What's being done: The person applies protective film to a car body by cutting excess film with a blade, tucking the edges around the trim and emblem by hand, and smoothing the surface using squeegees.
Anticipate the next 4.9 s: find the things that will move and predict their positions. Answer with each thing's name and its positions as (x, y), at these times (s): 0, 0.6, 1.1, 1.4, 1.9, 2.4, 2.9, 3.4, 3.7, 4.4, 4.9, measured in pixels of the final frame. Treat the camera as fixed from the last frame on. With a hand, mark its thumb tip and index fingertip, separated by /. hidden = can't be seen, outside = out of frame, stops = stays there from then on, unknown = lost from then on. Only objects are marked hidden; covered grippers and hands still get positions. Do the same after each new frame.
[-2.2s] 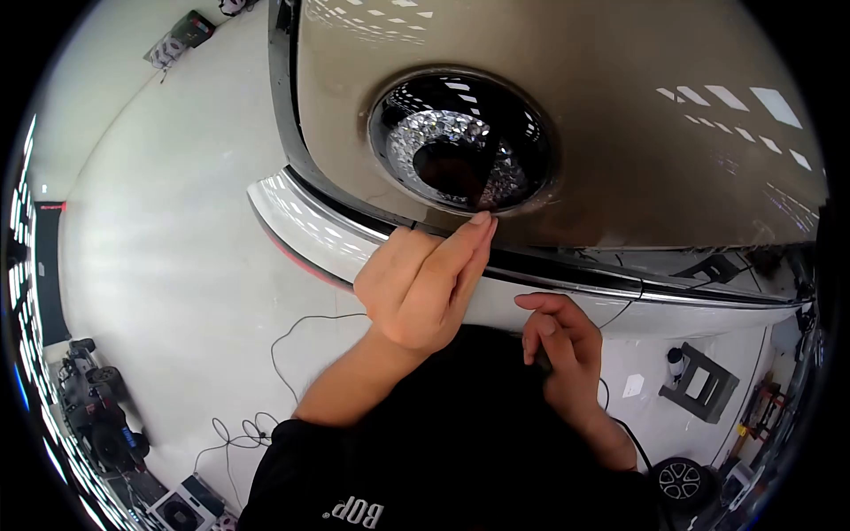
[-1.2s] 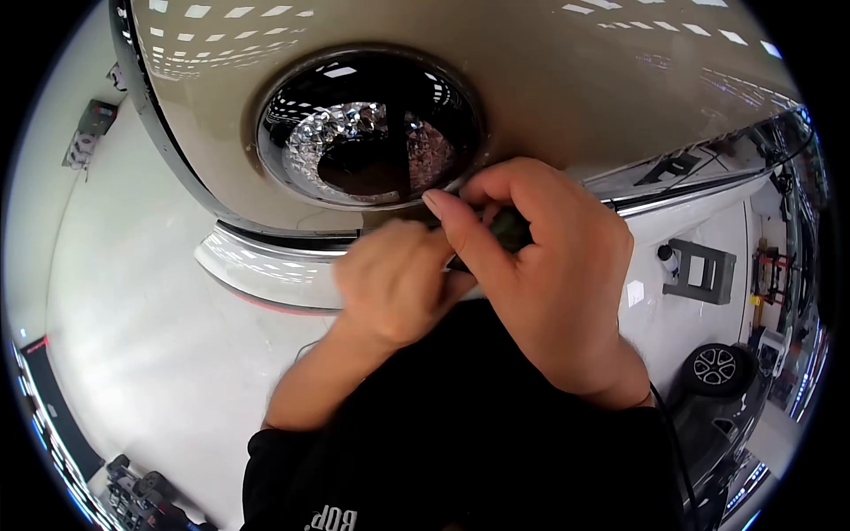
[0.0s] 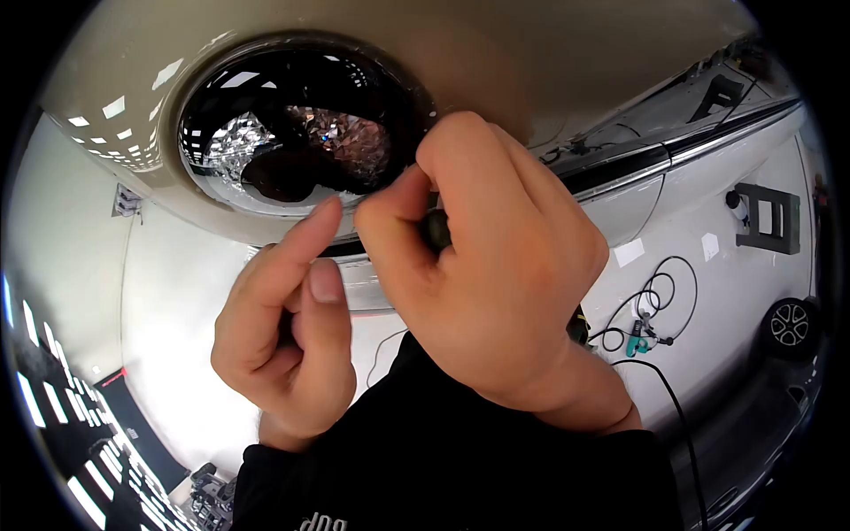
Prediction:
green squeegee: (437, 230) (521, 251) (490, 241) (473, 245) (465, 255) (505, 222) hidden hidden hidden hidden (564, 425)
left hand: (327, 267)/(318, 207) (399, 206)/(375, 181) (433, 199)/(384, 184) (429, 210)/(386, 191) (386, 235)/(371, 179) (414, 168)/(409, 114) (404, 126)/(407, 123) (342, 100)/(355, 99) (329, 105)/(347, 114) (289, 111)/(325, 112) (289, 131)/(312, 100)
right hand: (404, 193)/(430, 188) (474, 210)/(481, 213) (421, 191)/(458, 182) (426, 180)/(469, 183) (450, 170)/(461, 184) (437, 180)/(474, 197) (431, 200)/(452, 194) (421, 206)/(431, 198) (407, 213)/(411, 186) (442, 204)/(444, 203) (562, 406)/(526, 383)

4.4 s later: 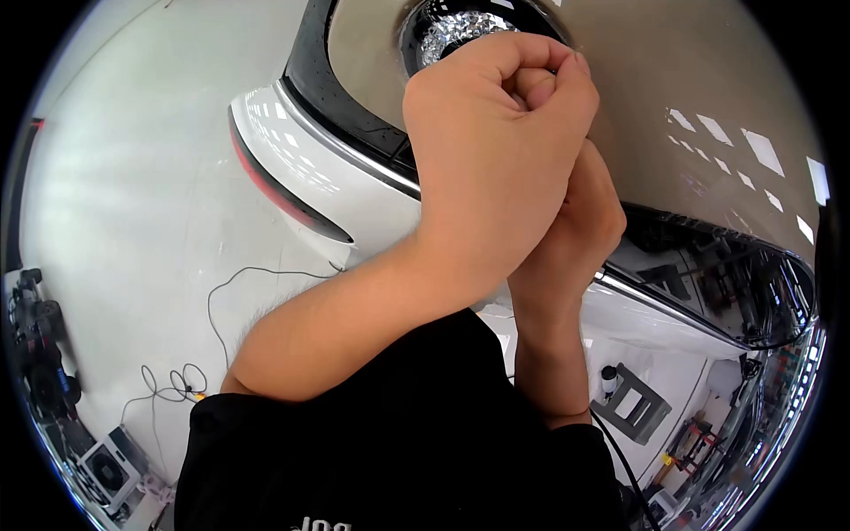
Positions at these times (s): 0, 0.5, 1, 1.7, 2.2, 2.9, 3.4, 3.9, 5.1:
green squeegee: hidden (477, 372) (610, 255) (607, 75) (639, 98) (571, 56) (592, 87) (600, 70) (612, 107)
left hand: (579, 73)/(571, 83) (558, 71)/(558, 71) (510, 83)/(557, 65) (520, 128)/(557, 91) (528, 180)/(555, 95) (534, 188)/(557, 93) (525, 193)/(554, 95) (520, 186)/(551, 95) (467, 158)/(494, 103)
right hand: (518, 163)/(532, 161) (498, 342)/(449, 330) (670, 223)/(648, 202) (587, 89)/(605, 52) (614, 102)/(643, 71) (577, 68)/(570, 20) (573, 99)/(586, 59) (586, 77)/(588, 52) (586, 109)/(611, 108)

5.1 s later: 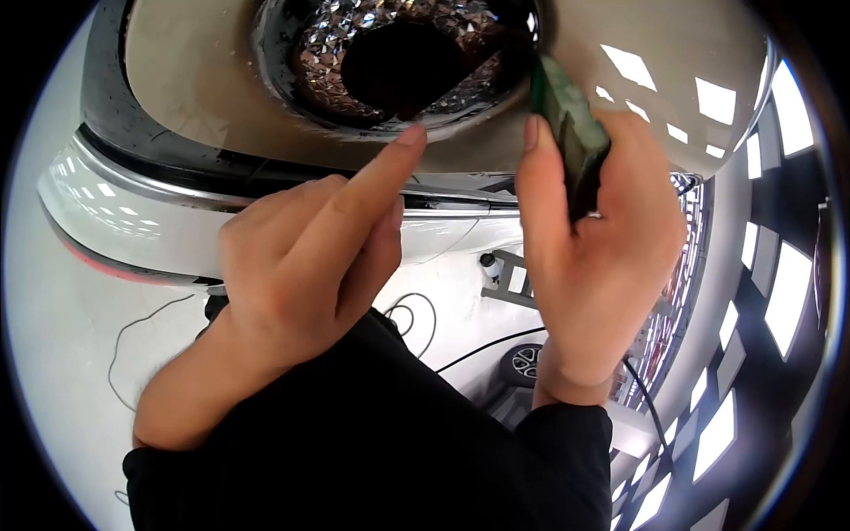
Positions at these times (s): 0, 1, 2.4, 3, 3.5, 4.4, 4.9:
green squeegee: (571, 133) (513, 183) (502, 202) (538, 152) (452, 167) (563, 136) (541, 131)
left hand: (372, 193)/(415, 126) (378, 148)/(391, 131) (363, 146)/(416, 151) (398, 134)/(425, 124) (380, 140)/(435, 123) (413, 129)/(453, 118) (401, 144)/(457, 111)
right hand: (537, 130)/(569, 133) (483, 171)/(510, 175) (484, 205)/(505, 188) (512, 153)/(533, 147) (428, 168)/(449, 176) (538, 129)/(561, 127) (521, 126)/(543, 128)

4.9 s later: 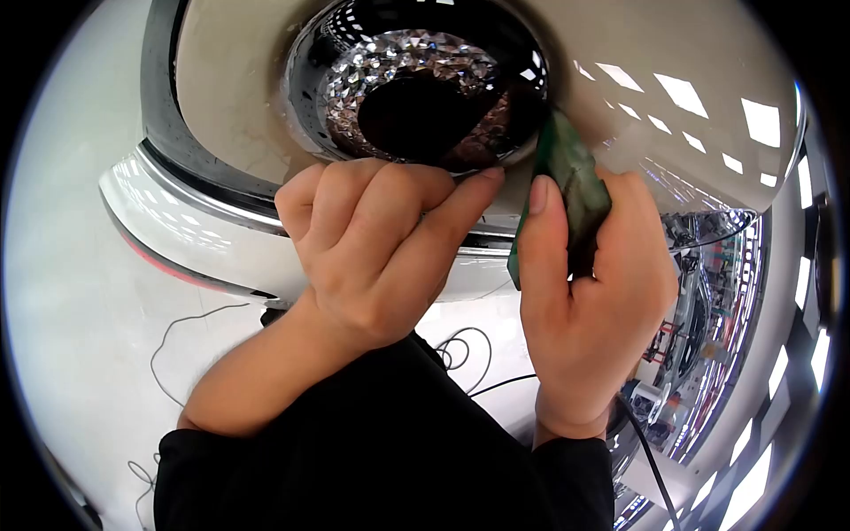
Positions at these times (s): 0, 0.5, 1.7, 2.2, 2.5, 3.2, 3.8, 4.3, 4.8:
green squeegee: (564, 190) (552, 203) (597, 235) (518, 217) (519, 237) (428, 228) (475, 211) (491, 303) (473, 343)
left hand: (440, 197)/(485, 170) (436, 203)/(481, 171) (395, 223)/(451, 194) (380, 238)/(430, 205) (366, 245)/(420, 213) (347, 239)/(386, 225) (411, 216)/(470, 205) (417, 228)/(456, 216) (413, 201)/(433, 209)
right hand: (544, 186)/(567, 186) (529, 184)/(556, 192) (576, 231)/(603, 204) (487, 199)/(514, 199) (495, 223)/(517, 228) (403, 214)/(417, 241) (446, 210)/(469, 228) (529, 277)/(497, 266) (485, 323)/(464, 310)

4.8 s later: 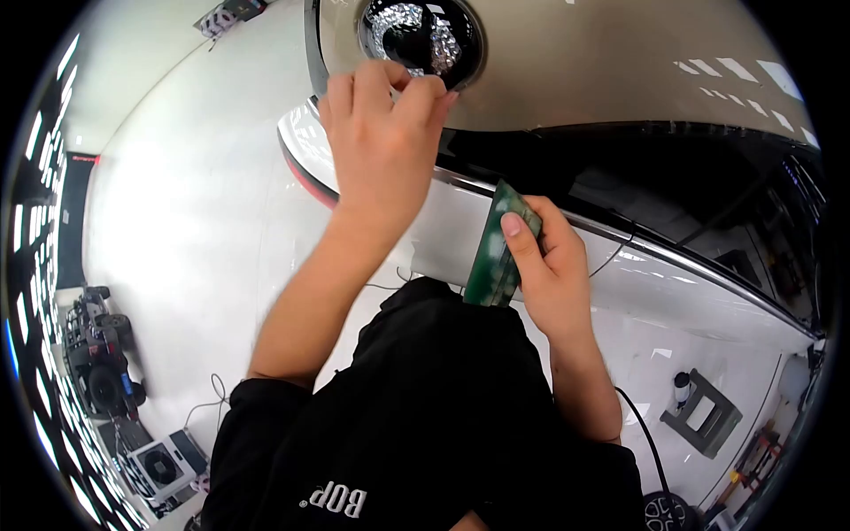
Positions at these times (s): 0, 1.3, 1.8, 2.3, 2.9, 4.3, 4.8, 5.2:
green squeegee: (502, 247) (464, 175) (470, 124) (430, 133) (401, 118) (437, 130) (403, 121) (416, 158)
left hand: (441, 97)/(440, 90) (423, 99)/(430, 98) (386, 88)/(387, 86) (384, 91)/(389, 88) (378, 89)/(398, 88) (367, 95)/(392, 93) (355, 83)/(389, 89) (379, 106)/(394, 87)
right hand: (507, 214)/(503, 216) (455, 169)/(489, 153) (444, 113)/(471, 108) (435, 115)/(441, 129) (401, 105)/(393, 120) (419, 118)/(433, 127) (385, 111)/(387, 128) (399, 153)/(417, 150)

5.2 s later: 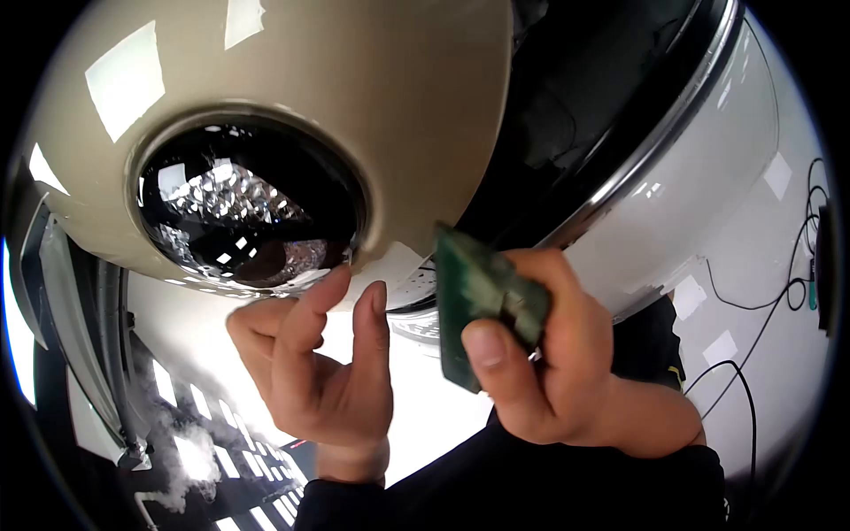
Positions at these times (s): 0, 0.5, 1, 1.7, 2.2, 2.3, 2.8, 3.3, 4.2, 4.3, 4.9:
green squeegee: (483, 303) (458, 270) (518, 385) (458, 297) (487, 279) (484, 283) (551, 422) (427, 166) (428, 306) (441, 309) (431, 359)
left hand: (375, 290)/(340, 267) (368, 263)/(359, 274) (382, 270)/(343, 285) (373, 291)/(331, 288) (367, 333)/(379, 243) (323, 307)/(371, 236) (329, 309)/(373, 247) (353, 318)/(369, 249) (339, 340)/(340, 281) (338, 341)/(339, 283) (310, 307)/(293, 312)
right hand: (448, 338)/(473, 285) (445, 297)/(462, 246) (421, 324)/(487, 295) (392, 253)/(415, 240) (402, 270)/(419, 261) (397, 263)/(412, 259) (551, 382)/(538, 377) (425, 197)/(365, 94) (385, 305)/(428, 288) (388, 311)/(431, 294) (344, 300)/(415, 272)

